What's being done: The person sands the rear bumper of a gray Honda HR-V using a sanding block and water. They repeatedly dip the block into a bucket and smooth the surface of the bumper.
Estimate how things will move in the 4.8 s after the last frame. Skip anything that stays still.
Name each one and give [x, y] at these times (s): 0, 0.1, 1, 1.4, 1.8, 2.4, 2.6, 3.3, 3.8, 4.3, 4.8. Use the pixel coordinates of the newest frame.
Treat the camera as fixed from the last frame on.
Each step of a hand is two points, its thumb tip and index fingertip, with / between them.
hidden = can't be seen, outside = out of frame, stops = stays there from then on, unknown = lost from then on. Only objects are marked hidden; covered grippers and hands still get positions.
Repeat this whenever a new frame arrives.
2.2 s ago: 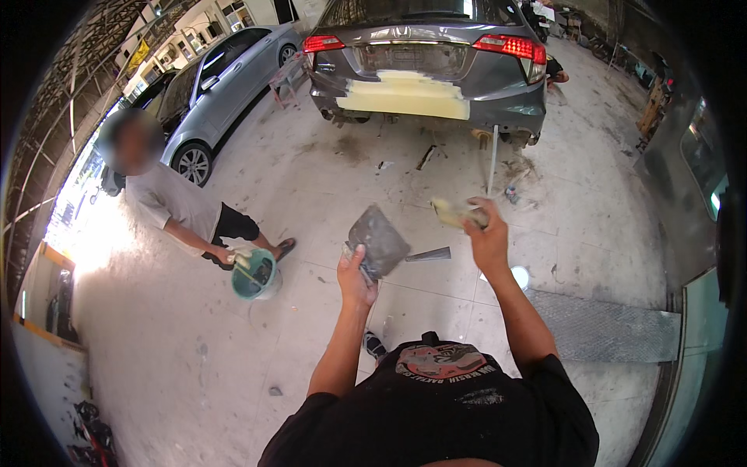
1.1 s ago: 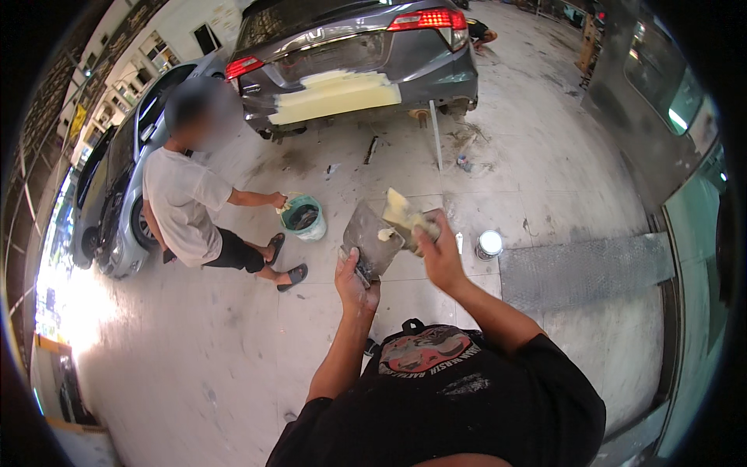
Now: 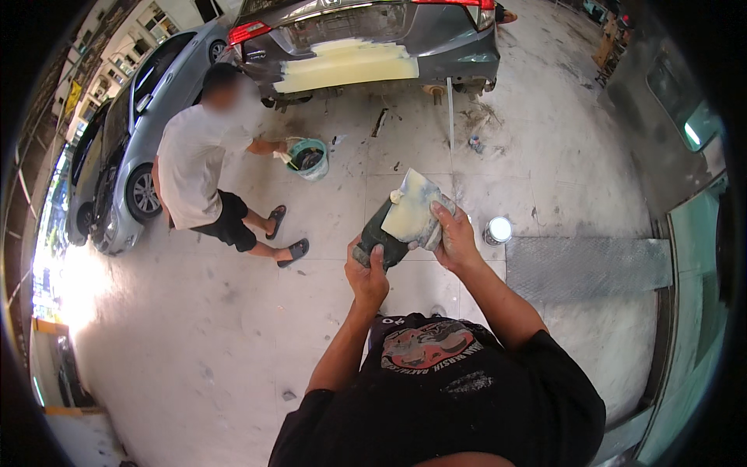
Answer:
wide dark metal scraper: [379, 239] [374, 239] [321, 212] [315, 169] [334, 143] [323, 124] [314, 120] [307, 129] [312, 132] [303, 154] [329, 157]
yellow putty-coated spreader: [416, 210] [415, 195] [342, 210] [333, 159] hidden hidden hidden hidden hidden [294, 138] [336, 147]
left hand: [376, 247]/[367, 232] [359, 246]/[352, 235] [309, 216]/[313, 212] [303, 172]/[308, 174] [278, 166]/[279, 167] [161, 117]/[148, 125] [145, 122]/[133, 126] [213, 129]/[212, 134] [305, 146]/[304, 124] [308, 155]/[310, 155] [329, 164]/[329, 162]
right hand: [435, 202]/[421, 191] [435, 190]/[421, 177] [346, 215]/[342, 202] [324, 163]/[323, 162] [336, 141]/[338, 143] [326, 121]/[326, 120] [317, 118]/[316, 116] [308, 123]/[314, 122] [313, 121]/[314, 126] [302, 144]/[298, 141] [335, 149]/[337, 148]

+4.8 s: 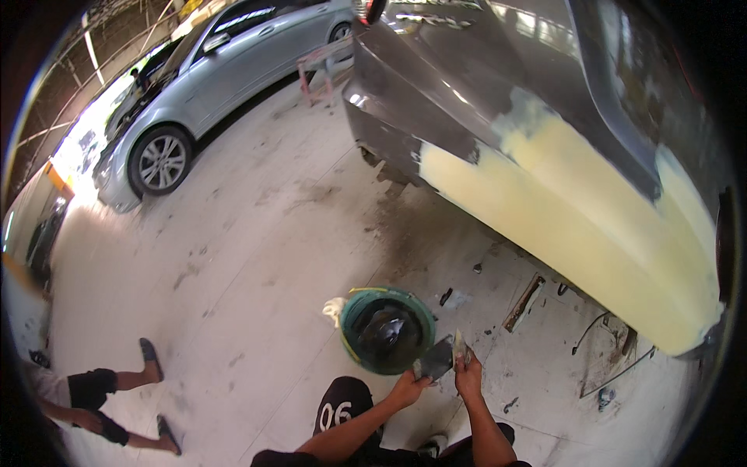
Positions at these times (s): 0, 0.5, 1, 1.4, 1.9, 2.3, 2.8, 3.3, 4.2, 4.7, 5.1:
wide dark metal scraper: [435, 360] [453, 369] [484, 371] [477, 378] [475, 393] [463, 390] [474, 355] [469, 348] [460, 335] [484, 377] [481, 378]
yellow putty-coated spreader: [460, 348] [476, 377] hidden hidden hidden hidden [491, 366] [490, 359] [488, 344] [488, 351] [488, 356]
left hand: [428, 379]/[428, 368] [433, 368]/[428, 353] [412, 145]/[383, 121] [434, 181]/[406, 148] [422, 182]/[398, 149] [381, 152]/[363, 127] [454, 350]/[462, 336] [373, 341]/[371, 336] [451, 343]/[452, 337] [416, 196]/[398, 163] [437, 221]/[421, 191]
right hand: [457, 355]/[460, 346] [461, 382]/[465, 374] [484, 383]/[492, 381] [477, 389]/[483, 384] [475, 405]/[480, 398] [462, 405]/[468, 399] [492, 383]/[495, 371] [695, 339]/[704, 345] [566, 354]/[576, 340] [489, 386]/[490, 382] [486, 387]/[487, 383]

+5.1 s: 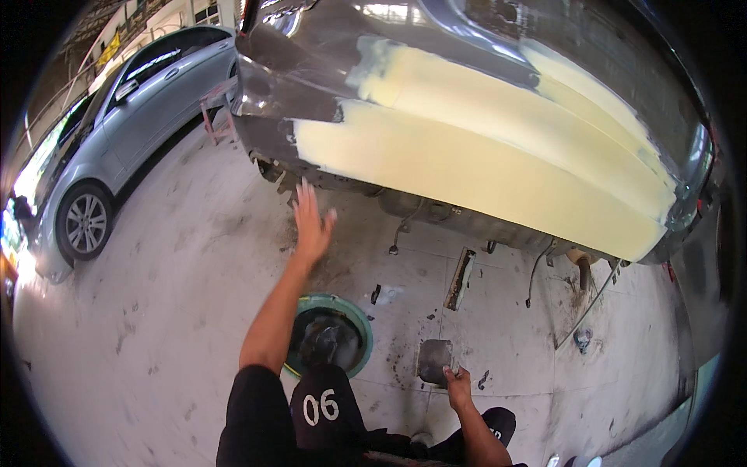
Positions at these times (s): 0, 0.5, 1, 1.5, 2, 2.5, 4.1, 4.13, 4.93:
wide dark metal scraper: [435, 362] [402, 329] [410, 320] [401, 334] [397, 327] [406, 317] [424, 321] [425, 321] [427, 316]
yellow putty-coated spreader: [429, 334] [432, 341] [406, 355] [424, 318] [439, 331] [412, 343] [465, 331] [463, 332] [465, 351]
left hand: [331, 211]/[309, 185] [389, 329]/[388, 323] [391, 331]/[406, 329] [395, 343]/[400, 333] [387, 333]/[388, 326] [399, 352]/[403, 336] [416, 332]/[412, 310] [416, 332]/[412, 309] [415, 319]/[413, 299]
right hand: [444, 369]/[444, 365] [444, 346]/[438, 345] [404, 373]/[411, 344] [418, 345]/[428, 316] [432, 339]/[429, 331] [416, 362]/[421, 335] [467, 346]/[467, 322] [465, 350]/[464, 327] [465, 349]/[463, 330]

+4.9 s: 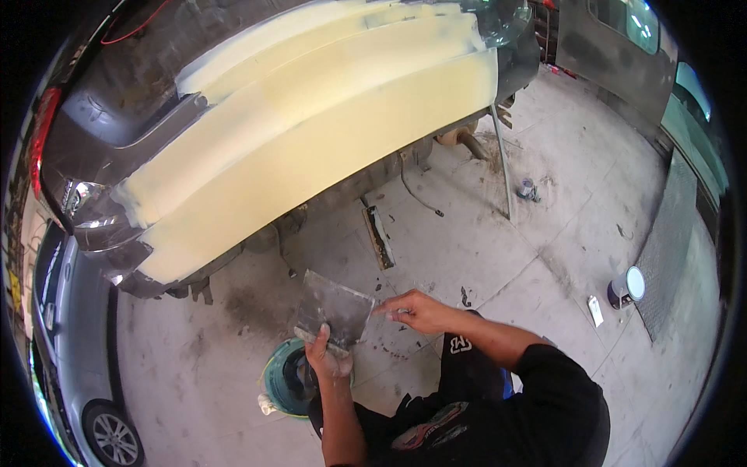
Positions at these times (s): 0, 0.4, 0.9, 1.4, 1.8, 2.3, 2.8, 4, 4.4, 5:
wide dark metal scraper: [335, 311] [335, 297] [359, 318] [372, 328] [329, 325] [312, 299] [315, 297] [331, 322] [302, 315] [340, 324]
yellow putty-coated spreader: [392, 311] [390, 287] [389, 281] [379, 292] [375, 305] [361, 301] [336, 303] [354, 280] [376, 283] [348, 288]
left hand: [325, 322]/[315, 307] [338, 312]/[329, 303] [355, 325]/[353, 316] [362, 329]/[354, 321] [323, 338]/[312, 320] [309, 321]/[303, 304] [323, 320]/[316, 303] [317, 335]/[311, 321] [298, 333]/[285, 317] [329, 330]/[323, 317]
right hand: [391, 309]/[376, 297] [404, 275]/[394, 263] [400, 272]/[391, 260] [389, 285]/[379, 273] [386, 318]/[363, 308] [392, 319]/[358, 305] [366, 316]/[330, 300] [366, 292]/[356, 281] [382, 305]/[364, 290] [379, 304]/[343, 295]

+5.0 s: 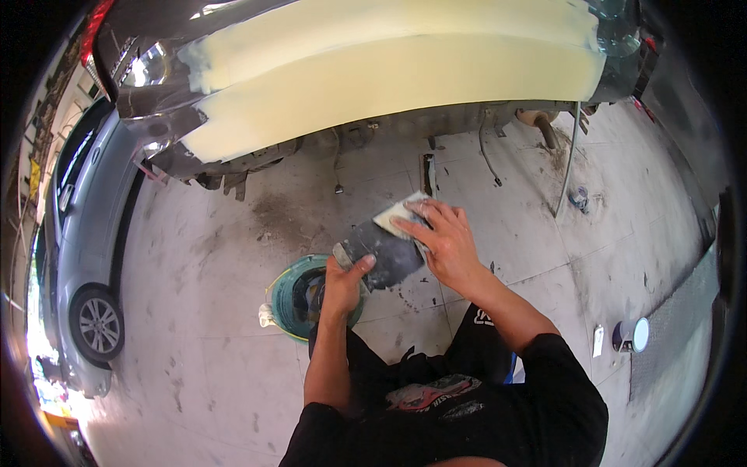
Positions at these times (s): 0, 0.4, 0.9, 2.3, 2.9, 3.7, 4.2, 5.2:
wide dark metal scraper: [381, 252] [370, 241] [354, 246] [432, 262] [443, 270] [441, 272] [437, 269] [444, 267]
yellow putty-coated spreader: [404, 217] [379, 238] [407, 233] hidden hidden hidden hidden hidden
left hand: [368, 255]/[365, 240] [354, 254]/[368, 247] [325, 257]/[342, 245] [353, 191]/[339, 159] [499, 113]/[521, 75] [308, 146]/[322, 104] [519, 108]/[541, 78] [479, 119]/[506, 83]
right hand: [428, 244]/[398, 222] [390, 273]/[378, 238] [405, 245]/[407, 228] [436, 260]/[434, 259] [455, 266]/[449, 267] [450, 266]/[444, 267] [449, 265]/[443, 266] [457, 261]/[451, 266]

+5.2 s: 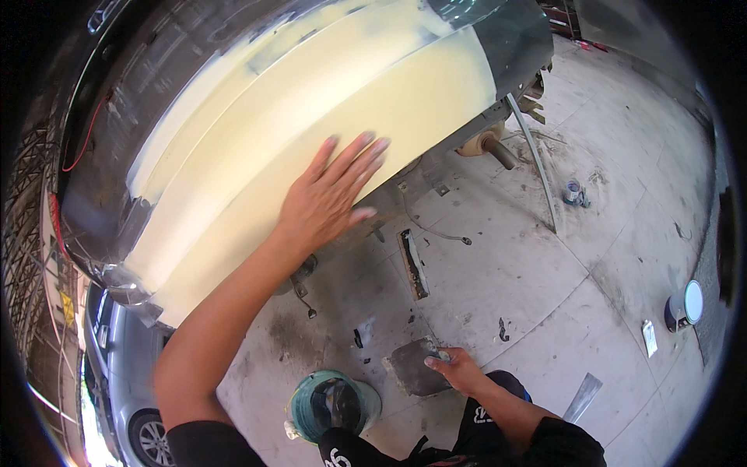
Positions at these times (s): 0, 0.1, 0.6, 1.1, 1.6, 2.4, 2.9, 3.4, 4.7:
wide dark metal scraper: [417, 367] [415, 365] [425, 363] [424, 369] [423, 362] [358, 346] [346, 379] [329, 378] [297, 411]
yellow putty-coated spreader: hidden hidden hidden hidden hidden [375, 359] [373, 334] [368, 368] [396, 324]
left hand: [370, 217]/[376, 158] [402, 188]/[409, 130] [359, 224]/[363, 173] [265, 303]/[255, 266] [389, 230]/[386, 174] [357, 361]/[360, 356] [341, 394]/[340, 382] [322, 395]/[317, 381] [282, 414]/[286, 406]
right hand: [427, 358]/[427, 360] [427, 357]/[427, 359] [431, 354]/[428, 352] [429, 360]/[427, 356] [436, 351]/[434, 351] [402, 363]/[381, 350] [385, 336]/[378, 320] [382, 388]/[369, 373] [403, 327]/[403, 315]

